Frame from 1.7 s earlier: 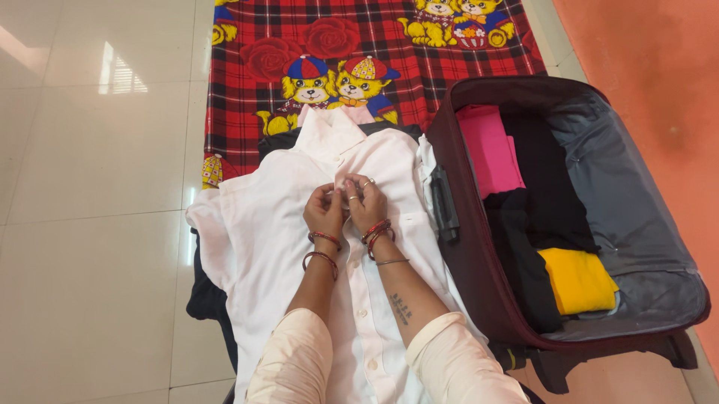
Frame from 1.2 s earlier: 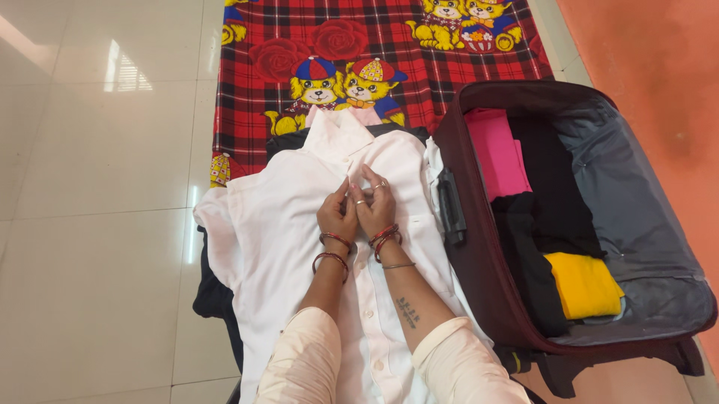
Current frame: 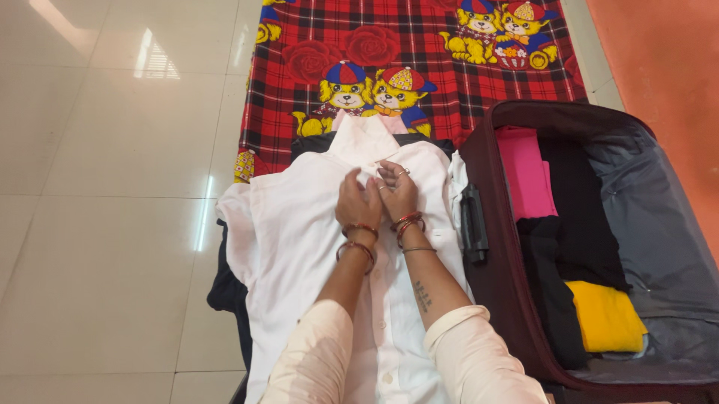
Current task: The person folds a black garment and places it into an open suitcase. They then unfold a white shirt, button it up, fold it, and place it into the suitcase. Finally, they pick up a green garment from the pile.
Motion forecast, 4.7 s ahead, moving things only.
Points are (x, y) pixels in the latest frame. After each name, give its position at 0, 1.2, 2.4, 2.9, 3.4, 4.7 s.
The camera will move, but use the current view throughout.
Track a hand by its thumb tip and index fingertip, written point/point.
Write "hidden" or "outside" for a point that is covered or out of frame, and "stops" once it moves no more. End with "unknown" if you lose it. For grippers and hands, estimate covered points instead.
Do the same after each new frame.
left hand: (369, 180)/(362, 172) (361, 166)/(355, 172) (366, 172)/(366, 175) stops
right hand: (377, 179)/(382, 163) (387, 164)/(389, 167) (374, 175)/(376, 172) stops

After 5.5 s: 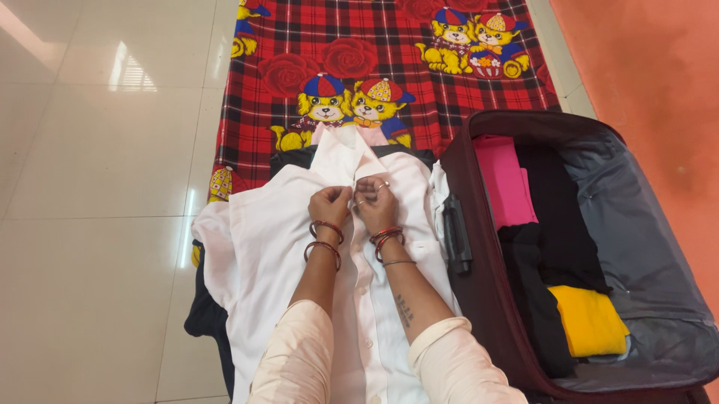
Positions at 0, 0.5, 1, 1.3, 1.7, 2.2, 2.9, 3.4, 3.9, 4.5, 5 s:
left hand: (350, 185)/(348, 191) (352, 187)/(345, 191) (346, 184)/(345, 191) (345, 184)/(346, 190) (344, 184)/(346, 191) (351, 188)/(346, 188) (358, 199)/(351, 178) (364, 201)/(329, 168) (361, 204)/(357, 177) (355, 194)/(348, 180) (351, 187)/(340, 175)
right hand: (357, 192)/(360, 182) (356, 195)/(358, 182) (350, 193)/(356, 180) (350, 192)/(356, 181) (350, 194)/(355, 180) (352, 186)/(360, 171) (354, 184)/(367, 169) (351, 184)/(374, 166) (370, 179)/(374, 185) (367, 183)/(369, 163) (371, 182)/(380, 159)

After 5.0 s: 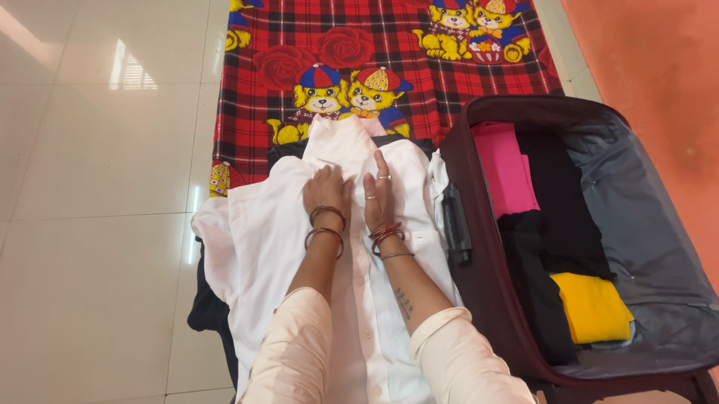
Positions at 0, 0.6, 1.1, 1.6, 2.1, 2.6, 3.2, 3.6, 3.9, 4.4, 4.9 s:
white button-up shirt: (362, 283) (362, 282) (363, 281) (364, 293) (366, 289) (367, 290) (365, 302) (367, 288) (367, 294) (365, 291) (359, 296)
left hand: (350, 181)/(339, 169) (367, 233)/(353, 195) (367, 235)/(347, 198) (382, 274)/(363, 234) unknown
right hand: (369, 176)/(379, 152) (371, 171)/(379, 151) (374, 244)/(387, 209) (392, 237)/(403, 212) (432, 195)/(435, 189) (429, 195)/(435, 181) (423, 208)/(418, 202) (381, 260)/(394, 220) (376, 267)/(408, 219) (392, 257)/(424, 216) (403, 254)/(415, 226)

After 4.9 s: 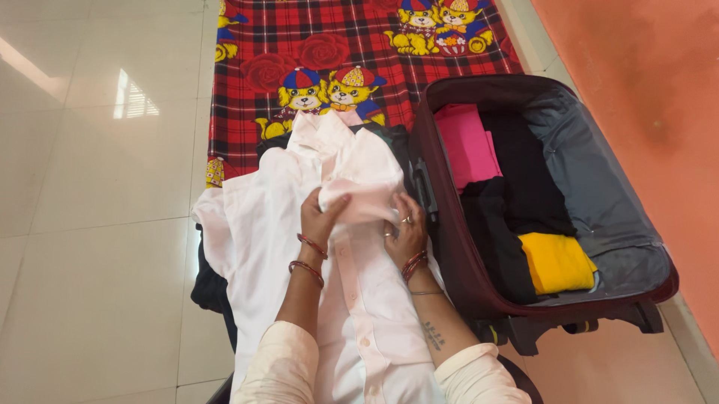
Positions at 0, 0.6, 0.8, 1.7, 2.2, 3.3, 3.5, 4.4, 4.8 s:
left hand: (345, 197)/(338, 190) (343, 210)/(336, 204) (341, 205)/(333, 205) (311, 214)/(302, 194) (367, 240)/(345, 200) (234, 243)/(203, 248) (235, 241)/(220, 245) (333, 233)/(322, 206) (347, 235)/(349, 219)
right hand: (387, 222)/(396, 194) (385, 175)/(389, 160) (372, 157)/(393, 132) (341, 174)/(364, 140) (352, 192)/(375, 152) (331, 238)/(340, 198) (333, 236)/(343, 197) (343, 240)/(348, 202) (348, 230)/(356, 194)

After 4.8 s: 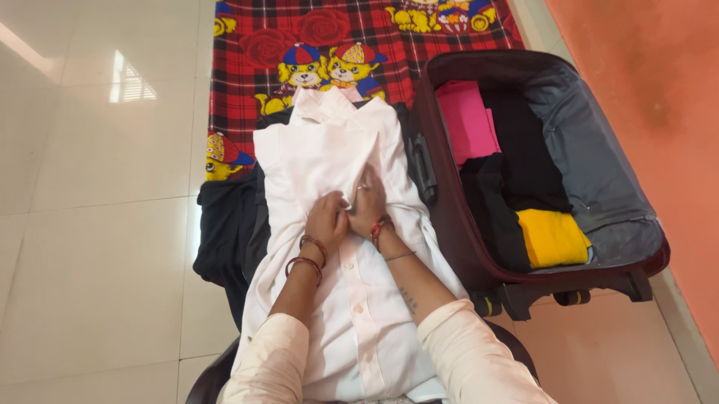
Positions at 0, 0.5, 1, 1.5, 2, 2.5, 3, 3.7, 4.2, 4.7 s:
white button-up shirt: (344, 230) (350, 238) (346, 235) (350, 236) (338, 199) (341, 201) (341, 224) (339, 232) (341, 229) (344, 226)
left hand: (341, 213)/(343, 196) (349, 223)/(348, 199) (286, 165)/(267, 174) (289, 153)/(277, 149) (271, 97)/(251, 73) (338, 159)/(315, 135) (362, 248)/(329, 199) (355, 309)/(321, 266) (256, 299)/(240, 295) (260, 324)/(241, 322)
right hand: (342, 209)/(351, 174) (346, 195)/(358, 167) (363, 150)/(409, 121) (369, 144)/(400, 111) (377, 95)/(394, 82) (346, 145)/(359, 116) (347, 214)/(361, 174) (378, 310)/(377, 265) (446, 305)/(461, 294) (464, 304)/(467, 284)

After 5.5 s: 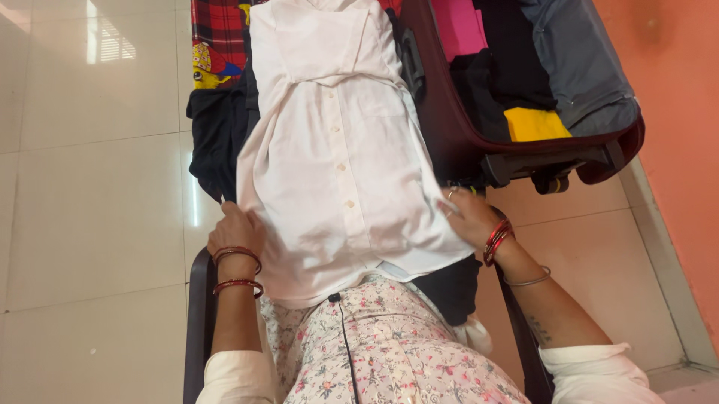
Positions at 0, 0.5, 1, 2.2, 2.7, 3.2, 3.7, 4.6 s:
white button-up shirt: (337, 132) (333, 123) (335, 121) (336, 105) (333, 107) (327, 114) (323, 124) (323, 123)
left hand: (252, 211)/(234, 216) (323, 227)/(317, 212) (346, 200)/(336, 195) (365, 63)/(366, 58) (399, 140)/(385, 105) (350, 233)/(347, 183) (340, 247)/(311, 200) (399, 109)/(386, 95)
right hand: (437, 203)/(440, 189) (403, 240)/(387, 198) (405, 203)/(412, 197) (419, 230)/(418, 223) (406, 224)/(430, 222) (420, 225)/(428, 223) (404, 245)/(414, 242) (423, 267)/(436, 257)

